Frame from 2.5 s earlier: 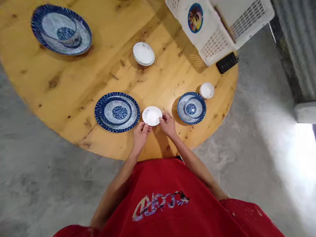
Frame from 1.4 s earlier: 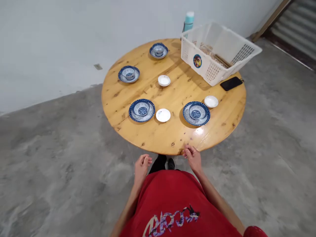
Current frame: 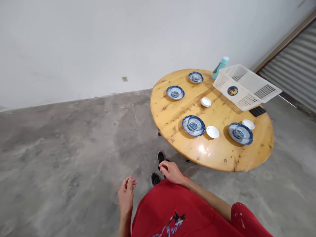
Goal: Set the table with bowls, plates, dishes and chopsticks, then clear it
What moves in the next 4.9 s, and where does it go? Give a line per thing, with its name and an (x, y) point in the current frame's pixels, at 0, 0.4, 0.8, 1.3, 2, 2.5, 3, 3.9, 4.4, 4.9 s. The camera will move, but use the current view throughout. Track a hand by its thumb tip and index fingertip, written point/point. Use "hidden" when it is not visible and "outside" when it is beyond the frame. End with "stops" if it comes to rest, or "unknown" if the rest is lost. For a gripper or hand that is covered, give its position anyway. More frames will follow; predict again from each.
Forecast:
left hand: (131, 179)/(132, 178) (135, 145)/(135, 148) (148, 115)/(146, 119) (157, 104)/(156, 107) (155, 89)/(155, 93) (160, 89)/(160, 92) (164, 87)/(164, 90) (169, 86)/(165, 87) stops
right hand: (162, 168)/(158, 169) (156, 147)/(153, 147) (155, 119)/(153, 118) (161, 110)/(159, 110) (163, 98)/(162, 102) (165, 99)/(165, 100) (170, 102)/(170, 103) (172, 93)/(170, 96) stops

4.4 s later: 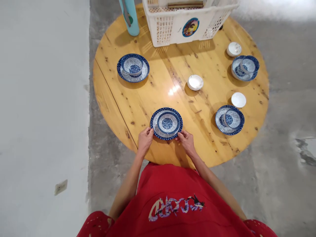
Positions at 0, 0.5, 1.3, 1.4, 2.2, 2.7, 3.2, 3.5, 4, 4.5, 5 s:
small white dish: (196, 82) (196, 82) (196, 82) (196, 82) (196, 82) (195, 81) (198, 89) (199, 121) (194, 127) stops
left hand: (153, 129)/(153, 135) (154, 129)/(154, 135) (155, 129)/(154, 134) (155, 129)/(154, 134) (154, 129)/(154, 134) (144, 128)/(146, 129) (183, 104)/(183, 103) (195, 131)/(194, 129) (193, 135)/(192, 138) (191, 134)/(189, 138) (190, 133)/(190, 137)

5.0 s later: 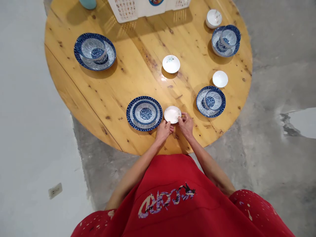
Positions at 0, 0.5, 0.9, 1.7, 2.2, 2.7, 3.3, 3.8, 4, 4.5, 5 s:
small white dish: (171, 64) (171, 64) (171, 64) (171, 64) (170, 64) (160, 69) (124, 104) (109, 91) (108, 84) stops
left hand: (171, 122)/(171, 125) (171, 121)/(171, 125) (171, 121)/(171, 125) (171, 124)/(171, 129) (167, 126)/(169, 129) (139, 95)/(142, 95) (118, 110)/(121, 114) (102, 96)/(105, 99) (100, 88)/(104, 91) (103, 86)/(107, 90) (100, 84)/(104, 88)
right hand: (179, 117)/(179, 114) (179, 116)/(179, 113) (179, 116)/(179, 113) (184, 105)/(185, 105) (177, 71)/(176, 74) (166, 74)/(165, 75) (133, 104)/(134, 105) (122, 92)/(121, 90) (121, 87)/(122, 86) stops

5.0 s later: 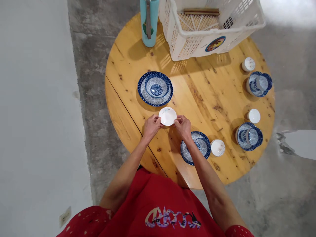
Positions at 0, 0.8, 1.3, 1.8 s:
left hand: (161, 118)/(161, 120) (160, 118)/(161, 120) (159, 118)/(160, 120) (146, 127)/(148, 128)
right hand: (176, 121)/(175, 118) (176, 121)/(174, 118) (176, 121)/(176, 118) (178, 156)/(176, 153)

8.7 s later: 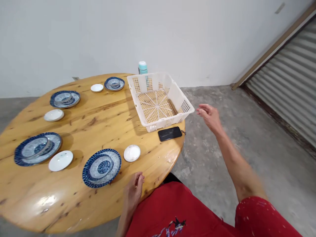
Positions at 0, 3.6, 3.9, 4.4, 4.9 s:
bundle of wooden chopsticks: (172, 107) (173, 73) (165, 97) (162, 147) (156, 147)
left hand: (143, 176)/(143, 175) (148, 170)/(146, 169) (153, 146)/(145, 141) (166, 141)/(166, 140) (162, 144)/(163, 145)
right hand: (199, 110)/(197, 107) (166, 78)/(169, 82) (158, 112)/(163, 113) unknown

